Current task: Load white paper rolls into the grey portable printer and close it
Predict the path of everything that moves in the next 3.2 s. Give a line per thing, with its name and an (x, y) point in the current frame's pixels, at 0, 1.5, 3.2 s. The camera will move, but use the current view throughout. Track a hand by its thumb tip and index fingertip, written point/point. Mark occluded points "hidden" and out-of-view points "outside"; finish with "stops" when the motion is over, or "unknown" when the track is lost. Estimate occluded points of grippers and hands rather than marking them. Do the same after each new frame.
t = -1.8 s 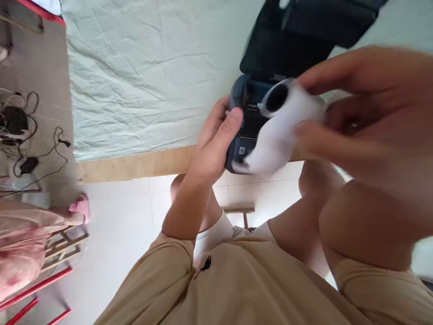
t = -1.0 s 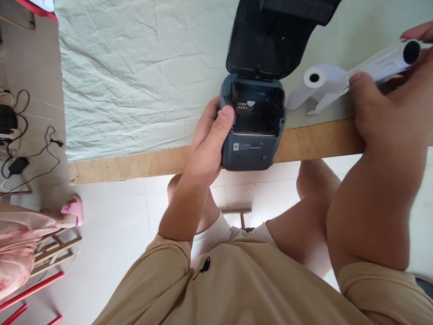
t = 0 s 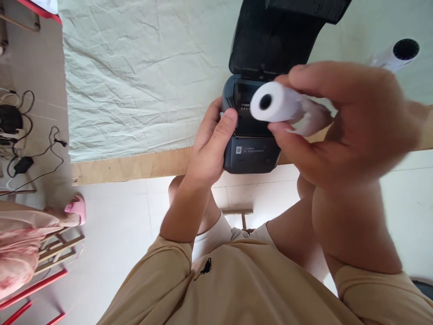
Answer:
grey portable printer: (253, 122) (259, 112) (259, 120)
white paper roll with narrow core: (279, 103) (260, 133) (261, 151)
left hand: (222, 115)/(241, 99) (257, 150)/(239, 95) (211, 100)/(247, 104)

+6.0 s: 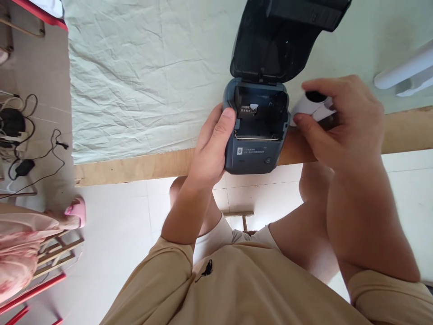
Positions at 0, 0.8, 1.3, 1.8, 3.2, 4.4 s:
grey portable printer: (256, 120) (254, 120) (256, 120) (256, 123) (261, 128) (267, 127)
white paper roll with wide core: (311, 105) (269, 123) (259, 129) (263, 156) (266, 153) (266, 153)
left hand: (224, 96)/(250, 108) (238, 110)/(249, 111) (251, 144)/(239, 95) (254, 146)/(241, 97) (255, 125)/(252, 114) (267, 124)/(267, 121)
right hand: (299, 120)/(308, 82) (272, 129)/(270, 132) (291, 133)/(292, 107) (287, 119)/(292, 68) (271, 126)/(273, 93) (279, 125)/(281, 90)

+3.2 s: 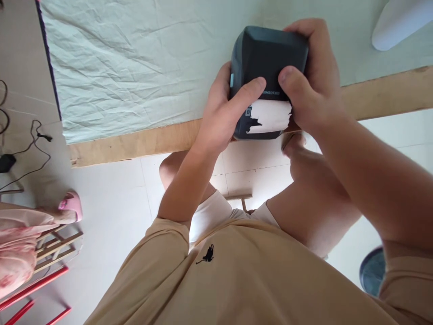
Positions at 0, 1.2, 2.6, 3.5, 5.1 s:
grey portable printer: (267, 83) (273, 81) (266, 74) (263, 72) (270, 73)
white paper roll with wide core: (269, 116) (267, 114) (261, 134) (260, 124) hidden
left hand: (263, 74)/(256, 69) (274, 71)/(274, 70) (240, 47)/(253, 51) (229, 50)/(248, 54) (265, 41)/(264, 63)
right hand: (277, 77)/(278, 44) (286, 75)/(286, 40) (276, 84)/(281, 39) (265, 105)/(279, 13) unknown

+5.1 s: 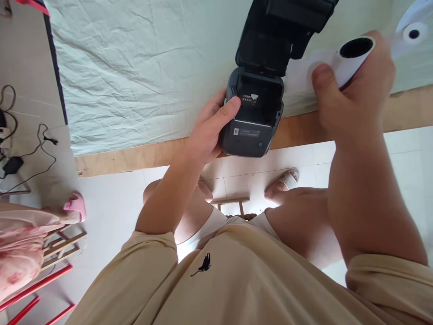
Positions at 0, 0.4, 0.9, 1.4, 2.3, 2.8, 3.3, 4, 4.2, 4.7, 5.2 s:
white paper roll with narrow core: (405, 40) (405, 40) (405, 40) (395, 44) (381, 50) (380, 52) (279, 95) (254, 114) (255, 116) (256, 118) (258, 140)
left hand: (246, 86)/(250, 96) (238, 92)/(248, 100) (237, 92)/(247, 98) (238, 93)/(246, 100) (236, 93)/(248, 97) (237, 92)/(248, 97) (238, 93)/(247, 93) (248, 114)/(245, 95) (250, 122)/(244, 93) (249, 134)/(237, 75) (249, 133)/(236, 78)

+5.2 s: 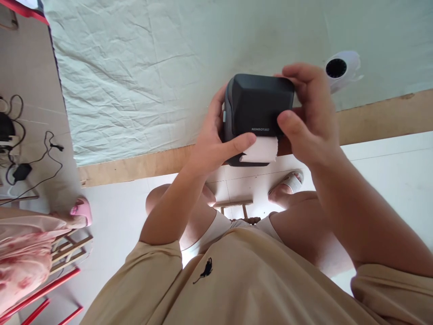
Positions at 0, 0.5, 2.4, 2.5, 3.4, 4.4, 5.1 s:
white paper roll with wide core: (337, 71) (337, 71) (337, 71) (337, 71) (320, 82) (263, 111) (254, 125)
white paper roll with narrow core: (260, 150) (254, 151) hidden hidden (400, 44) stops
left hand: (251, 144)/(236, 87) (244, 118)/(247, 91) (238, 106)/(244, 97) (238, 107)/(245, 94) (240, 107)/(245, 98) (242, 106)/(245, 96) (255, 129)/(244, 101)
right hand: (281, 115)/(282, 74) (263, 129)/(275, 75) unknown

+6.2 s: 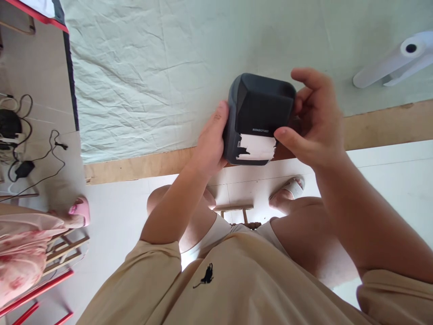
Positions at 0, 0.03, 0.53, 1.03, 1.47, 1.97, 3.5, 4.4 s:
white paper roll with wide core: (256, 147) (256, 147) (258, 126) (268, 123) (394, 51) hidden (307, 91) (307, 91)
white paper roll with narrow core: (388, 62) (388, 62) (388, 62) (388, 62) (388, 62) (388, 62) (392, 59) (367, 73)
left hand: (219, 98)/(244, 108) (218, 99)/(242, 110) (219, 98)/(241, 119) (248, 103)/(259, 117) (235, 104)/(249, 116) (233, 105)/(249, 116) (239, 104)/(251, 114) (240, 104)/(251, 114)
right hand: (267, 136)/(285, 78) (266, 138)/(285, 79) (293, 114)/(307, 81) (268, 126)/(270, 114) (374, 62)/(364, 40) unknown

